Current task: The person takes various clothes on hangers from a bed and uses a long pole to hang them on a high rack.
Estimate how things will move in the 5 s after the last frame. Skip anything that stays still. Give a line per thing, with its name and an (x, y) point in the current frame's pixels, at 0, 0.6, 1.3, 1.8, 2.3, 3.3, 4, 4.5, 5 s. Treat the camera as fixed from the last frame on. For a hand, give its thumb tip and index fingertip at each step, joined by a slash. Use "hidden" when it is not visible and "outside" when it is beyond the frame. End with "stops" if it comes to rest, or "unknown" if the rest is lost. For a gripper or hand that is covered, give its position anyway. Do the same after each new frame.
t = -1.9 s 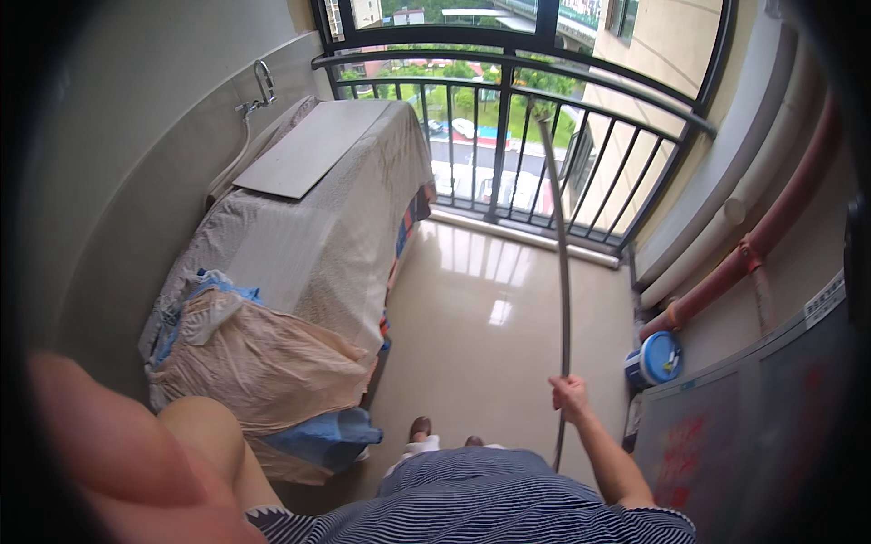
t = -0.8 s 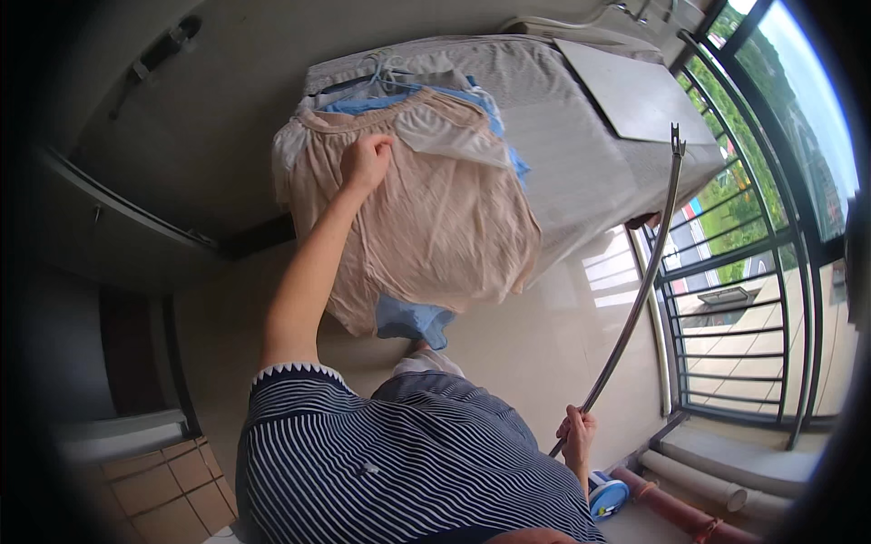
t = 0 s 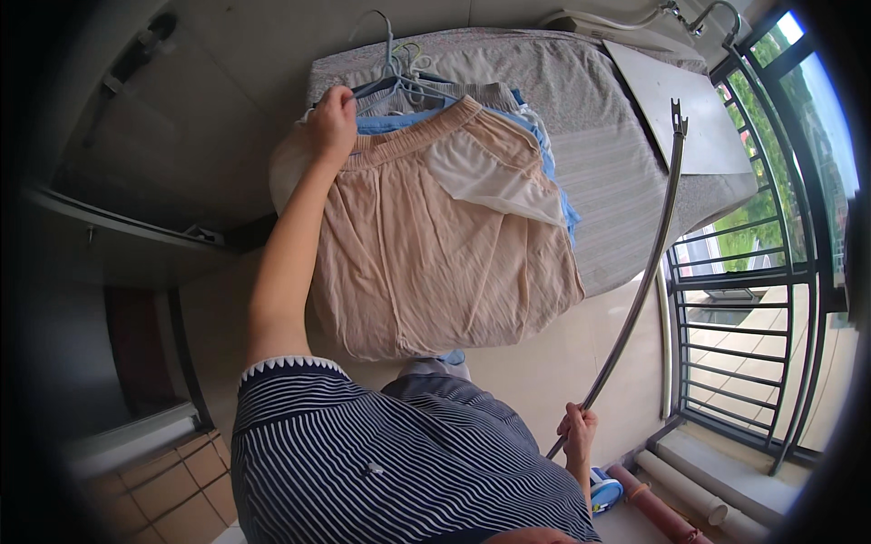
long metal clothes pole: (646, 283) (630, 272) (634, 296) (649, 337) (670, 355) (767, 376) (843, 230) hidden hidden
peach shorts on a hanger: (435, 234) (434, 277) (530, 362) (578, 427) (614, 454) (727, 248) hidden hidden hidden
left hand: (352, 100)/(350, 96) (318, 222)/(308, 218) (789, 408)/(810, 402) unknown
right hand: (570, 404)/(572, 416) (567, 392)/(570, 405) (566, 459)/(573, 471) (562, 473)/(564, 486) (559, 478)/(557, 488) (626, 453)/(617, 466) (575, 356)/(569, 353) (770, 190)/(766, 212) unknown

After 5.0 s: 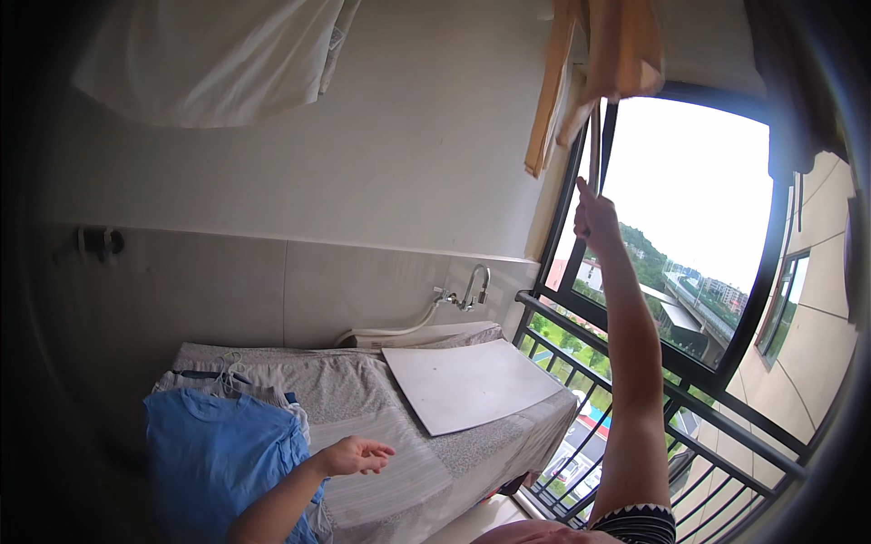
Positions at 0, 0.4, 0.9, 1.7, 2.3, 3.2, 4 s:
long metal clothes pole: (595, 136) (590, 92) (578, 117) (554, 179) (452, 336) (504, 467) outside
peach shorts on a hanger: (606, 54) (528, 46) (512, 61) hidden hidden hidden hidden
blue T-shirt on a hanger: (222, 460) (222, 460) (222, 460) (222, 460) (247, 484) (214, 523) hidden
left hand: (386, 463)/(393, 455) (369, 478)/(375, 471) unknown
right hand: (577, 180)/(585, 206) (573, 133)/(585, 153) (563, 172)/(573, 191) (547, 230)/(555, 243) (436, 499)/(438, 506) outside unknown

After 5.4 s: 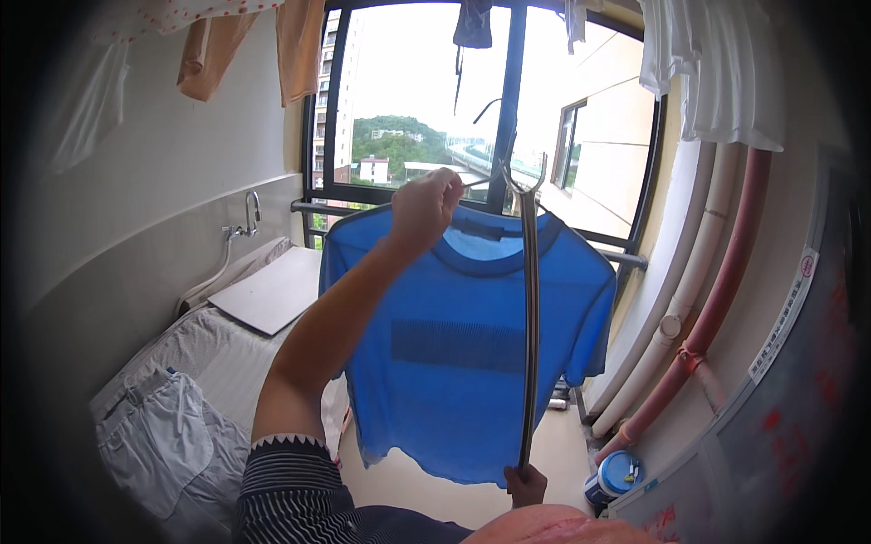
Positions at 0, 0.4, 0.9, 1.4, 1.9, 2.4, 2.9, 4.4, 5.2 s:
long metal clothes pole: (531, 326) (533, 338) (519, 316) (456, 350) (379, 317) (389, 166) (402, 69) (397, 59) (326, 58)
blue T-shirt on a hanger: (463, 340) (473, 340) (499, 304) (453, 295) (361, 201) (372, 134) (376, 43) (360, 8) (343, 15)
left hand: (460, 187)/(457, 188) (470, 181)/(466, 175) (484, 303)/(482, 280) (450, 228)/(475, 238) (356, 123)/(385, 124) (369, 189)/(380, 182) (324, 373)/(330, 370) (321, 416)/(326, 413) (306, 430)/(310, 427)
right hand: (506, 470)/(513, 482) (490, 473)/(497, 484) (478, 441)/(487, 452) (435, 510)/(439, 513) (396, 519)/(411, 522) (382, 344)/(391, 360) (401, 138)/(403, 164) (396, 84)/(399, 110) (339, 107)/(334, 127)

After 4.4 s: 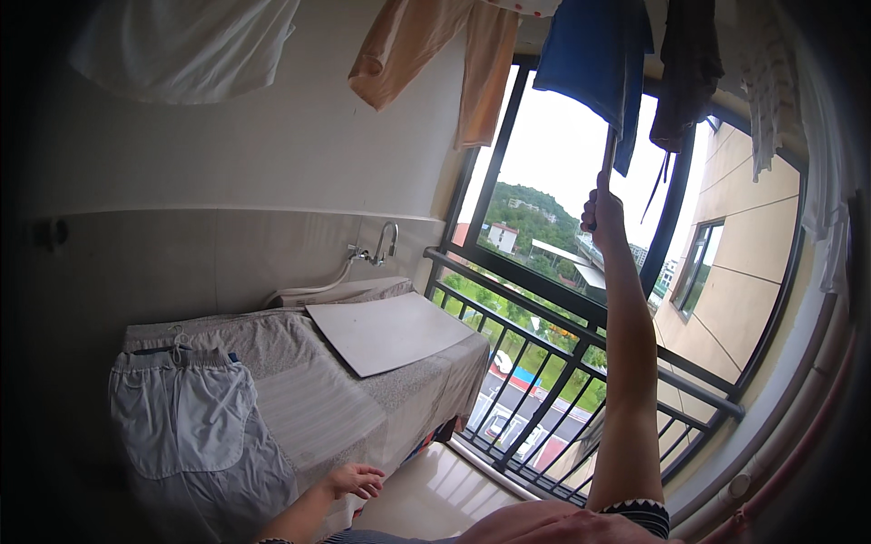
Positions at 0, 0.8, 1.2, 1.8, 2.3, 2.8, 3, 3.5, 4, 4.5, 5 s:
long metal clothes pole: (610, 143) (534, 112) (492, 100) (481, 77) (489, 64) (499, 65) (503, 64) (514, 61) (533, 163) (523, 218) (528, 338)
peach shorts on a hanger: (435, 48) (435, 48) (435, 48) (444, 30) (441, 30) (453, 27) (460, 27) (479, 31) (428, 85) hidden hidden
blue T-shirt on a hanger: (595, 68) (575, 69) (575, 69) (575, 69) (575, 69) (575, 69) (575, 69) (575, 69) hidden hidden hidden
left hand: (377, 479)/(382, 477) (353, 485)/(358, 483) (324, 468)/(329, 466) (308, 454)/(311, 452) (309, 454)/(310, 453) (311, 456)/(313, 455) (313, 456)/(315, 455) (313, 456)/(315, 455) (295, 448)/(299, 445) (176, 372)/(180, 369) (166, 363)/(162, 356)
right hand: (603, 171)/(598, 201) (537, 175)/(525, 195) (491, 163)/(479, 183) (482, 135)/(468, 151) (488, 119)/(475, 135) (497, 122)/(484, 138) (502, 123)/(488, 138) (514, 126)/(499, 141) (543, 166)/(533, 173) (505, 230)/(506, 247) (495, 358)/(499, 380)

